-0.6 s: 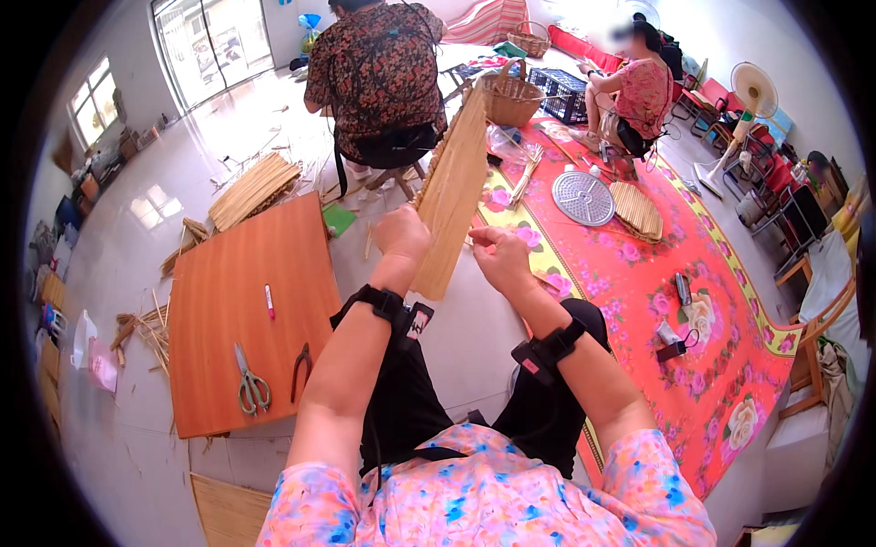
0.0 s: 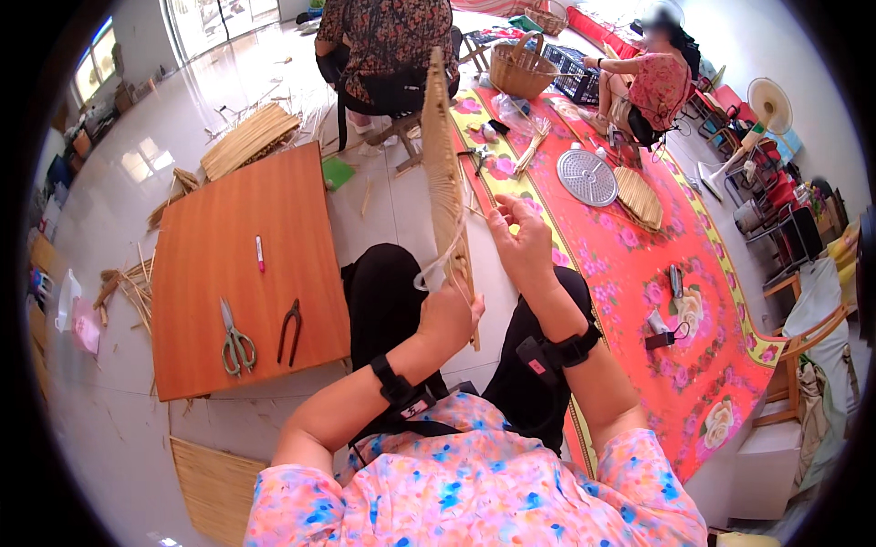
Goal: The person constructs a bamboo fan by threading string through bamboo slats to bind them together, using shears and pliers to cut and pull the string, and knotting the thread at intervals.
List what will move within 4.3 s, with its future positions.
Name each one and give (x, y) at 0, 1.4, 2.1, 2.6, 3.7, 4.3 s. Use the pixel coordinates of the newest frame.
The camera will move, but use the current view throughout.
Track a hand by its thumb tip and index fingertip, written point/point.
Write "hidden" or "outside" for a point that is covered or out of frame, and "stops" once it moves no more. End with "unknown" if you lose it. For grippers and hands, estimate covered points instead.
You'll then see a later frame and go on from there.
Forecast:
bamboo slat panel: (443, 185) (479, 226) (477, 216) (488, 220) (512, 240) (512, 243)
white string with needle: (441, 263) (547, 255) (499, 293) (521, 271) hidden hidden
dark metal pliers: (290, 328) (290, 328) (290, 328) (290, 328) (290, 323) (507, 318)
left hand: (481, 299)/(457, 281) (497, 381)/(472, 335) (493, 375)/(469, 346) (502, 363)/(478, 345) (296, 323)/(286, 319) (502, 349)/(498, 342)
right hand: (492, 212)/(499, 197) (595, 255)/(583, 251) (597, 288)/(592, 293) (515, 235)/(521, 237) (552, 262)/(555, 261) (558, 264)/(559, 273)

